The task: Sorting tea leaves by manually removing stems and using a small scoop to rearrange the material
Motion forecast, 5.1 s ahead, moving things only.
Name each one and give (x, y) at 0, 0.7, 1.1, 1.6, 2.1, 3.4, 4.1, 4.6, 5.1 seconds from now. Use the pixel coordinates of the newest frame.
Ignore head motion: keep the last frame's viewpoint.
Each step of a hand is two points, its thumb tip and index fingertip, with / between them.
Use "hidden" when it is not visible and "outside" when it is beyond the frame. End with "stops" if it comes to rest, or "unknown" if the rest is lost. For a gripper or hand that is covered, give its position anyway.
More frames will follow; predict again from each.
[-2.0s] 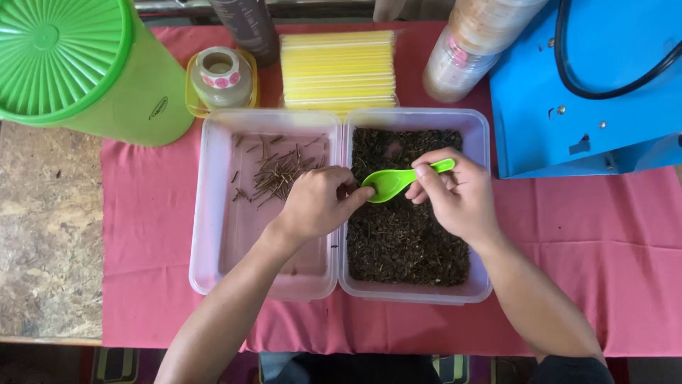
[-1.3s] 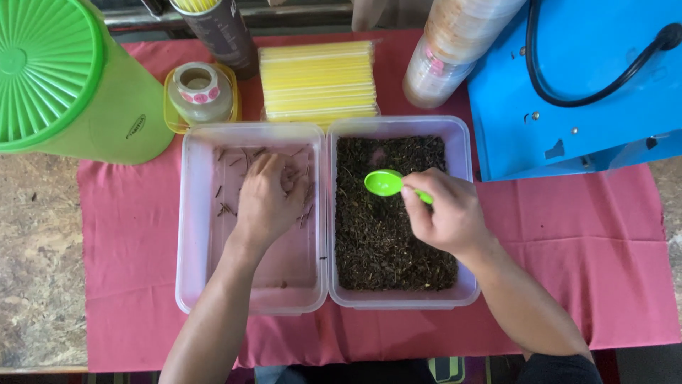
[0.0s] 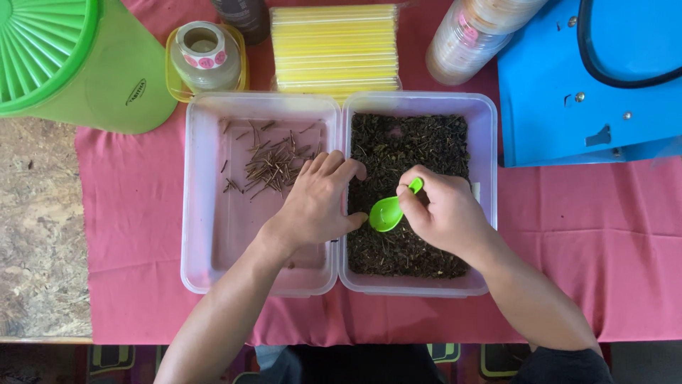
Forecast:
small green plastic scoop: (393, 207) (418, 198) (385, 240) (424, 186) (402, 196) (411, 174) (415, 173) (420, 186) (411, 199)
left hand: (359, 221)/(359, 177) (367, 206)/(363, 197) (362, 203)/(360, 199) (362, 194)/(363, 189) (365, 201)/(364, 194) (369, 185)/(369, 184) (358, 166)/(362, 169) (358, 176)/(368, 170) (355, 170)/(366, 165)
right hand: (404, 184)/(405, 202) (435, 172)/(432, 188) (390, 237)/(400, 249) (441, 178)/(433, 184) (411, 186)/(410, 202) (427, 159)/(420, 165) (427, 170)/(421, 171) (431, 174)/(430, 183) (419, 177)/(423, 194)

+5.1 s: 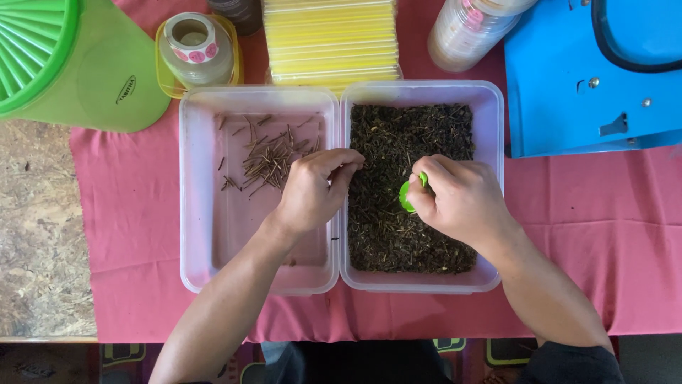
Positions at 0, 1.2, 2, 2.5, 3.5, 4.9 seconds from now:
small green plastic scoop: (411, 192) (423, 169) (425, 161) (417, 161) (411, 173) (417, 161)
short brown tea stem: hidden hidden (395, 174) (381, 170) hidden hidden
left hand: (353, 162)/(365, 158) (356, 174)/(368, 164) (358, 173)/(370, 155) (376, 171)/(373, 166) (380, 178)/(365, 176) (278, 140)/(274, 133)
right hand: (420, 169)/(424, 187) (437, 154)/(437, 165) (447, 138)/(443, 151) (437, 144)/(428, 156) (424, 157)/(419, 169) (436, 143)/(433, 155)

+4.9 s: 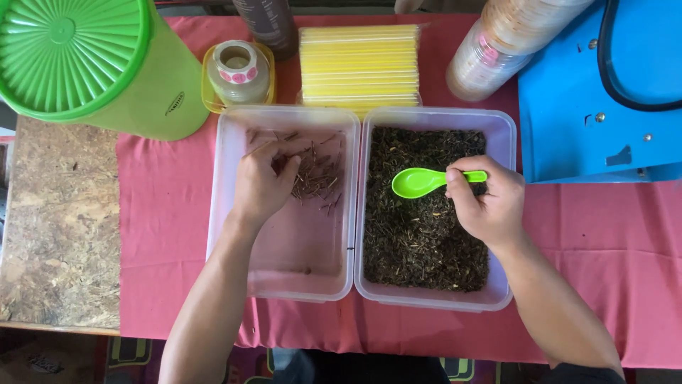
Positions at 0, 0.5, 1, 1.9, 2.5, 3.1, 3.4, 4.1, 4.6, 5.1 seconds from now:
small green plastic scoop: (432, 180) (430, 173) (436, 167) (466, 199) (443, 205) (416, 188) (413, 168) (425, 184) (445, 156) (430, 177)
left hand: (303, 155)/(300, 149) (335, 181)/(338, 182) (386, 179)/(388, 182) (386, 183)/(388, 179) (384, 180)/(387, 180) (381, 174)/(388, 171) (372, 182)/(383, 163) (391, 186)/(389, 173) (382, 172)/(386, 169) (376, 168)/(384, 166)
right hand: (450, 165)/(446, 176) (446, 170)/(440, 173) (445, 171)/(444, 169) (490, 173)/(488, 186) (455, 175)/(455, 194) (433, 180)/(423, 186) (427, 178)/(418, 172) (435, 177)/(425, 184) (457, 165)/(449, 162) (437, 170)/(434, 181)

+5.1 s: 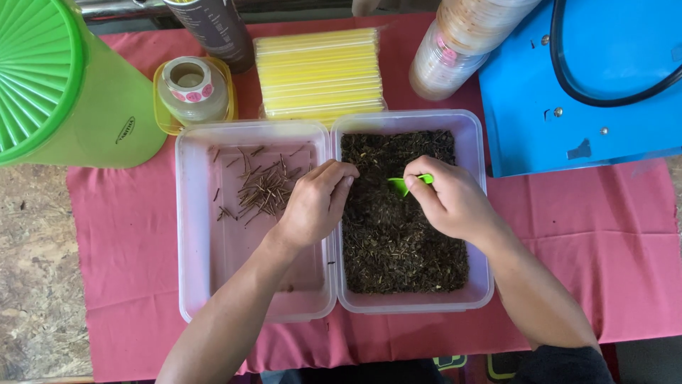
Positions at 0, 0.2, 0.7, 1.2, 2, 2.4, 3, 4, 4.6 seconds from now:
small green plastic scoop: (405, 183) (411, 182) (416, 184) (415, 191) (406, 188) (404, 192) (404, 199) (404, 198) (416, 194)
left hand: (351, 178)/(358, 175) (351, 178)/(359, 176) (350, 176)/(360, 175) (351, 179)/(359, 177) (352, 179)/(360, 177) (362, 192)/(365, 183) (360, 182)/(362, 185) (358, 182)/(348, 189) (357, 183)/(350, 192)
right hand: (412, 176)/(410, 186) (422, 174)/(418, 183) (412, 183)/(408, 197) (427, 182)/(419, 192) (423, 190)/(416, 200) (421, 187)/(414, 195) (421, 195)/(413, 201) (417, 195)/(409, 194) (432, 189)/(421, 190)

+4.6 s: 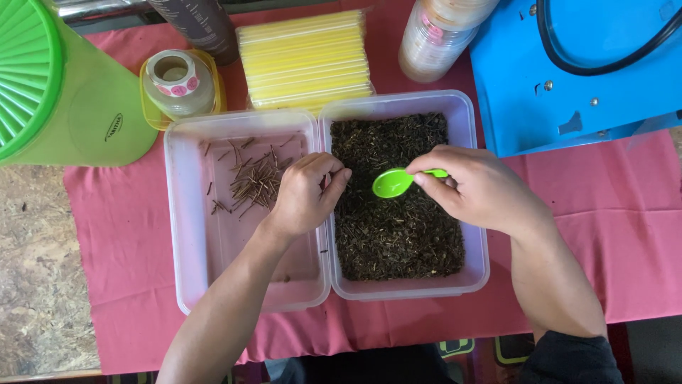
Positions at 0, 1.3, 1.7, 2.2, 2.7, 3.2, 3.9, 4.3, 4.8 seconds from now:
small green plastic scoop: (403, 179) (404, 175) (375, 178) (376, 176) (379, 190) (385, 178) (390, 172) (390, 174) (393, 169)
left hand: (346, 171)/(339, 180) (350, 174)/(350, 174) (347, 169)/(343, 174) (348, 171)/(342, 175) (345, 169)/(345, 171) (349, 175)/(350, 173) (357, 173)/(346, 184) (358, 180)/(345, 187) (352, 179)/(349, 180)
right hand: (419, 173)/(408, 174) (417, 165)/(412, 172) (392, 187)/(385, 194) (395, 187)/(387, 194) (391, 181)/(387, 190) (397, 160)/(388, 163) (408, 154)/(402, 160) stops

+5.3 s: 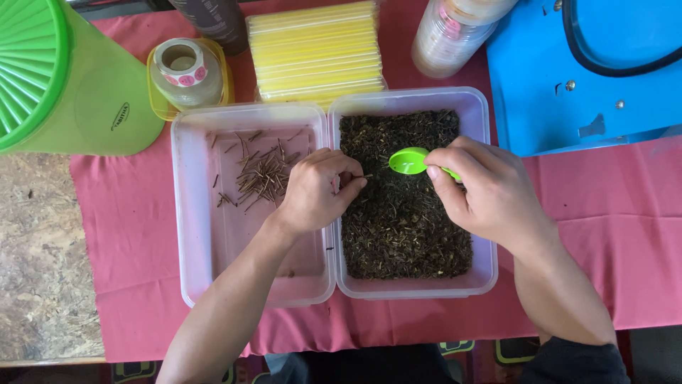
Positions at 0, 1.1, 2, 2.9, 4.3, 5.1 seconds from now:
small green plastic scoop: (418, 162) (400, 176) (377, 182) (379, 178) (386, 175) (396, 160)
small dark tea stem: hidden hidden hidden hidden (362, 184) (363, 169)
left hand: (362, 180)/(359, 175) (363, 175)/(362, 175) (268, 189)/(269, 187) (342, 165)/(343, 157) (346, 164)/(349, 160) (355, 170)/(349, 164)
right hand: (433, 164)/(426, 164) (419, 177)/(411, 180) (396, 181)/(390, 180) (390, 179)/(386, 181) (402, 163)/(395, 168) (422, 147)/(412, 150)

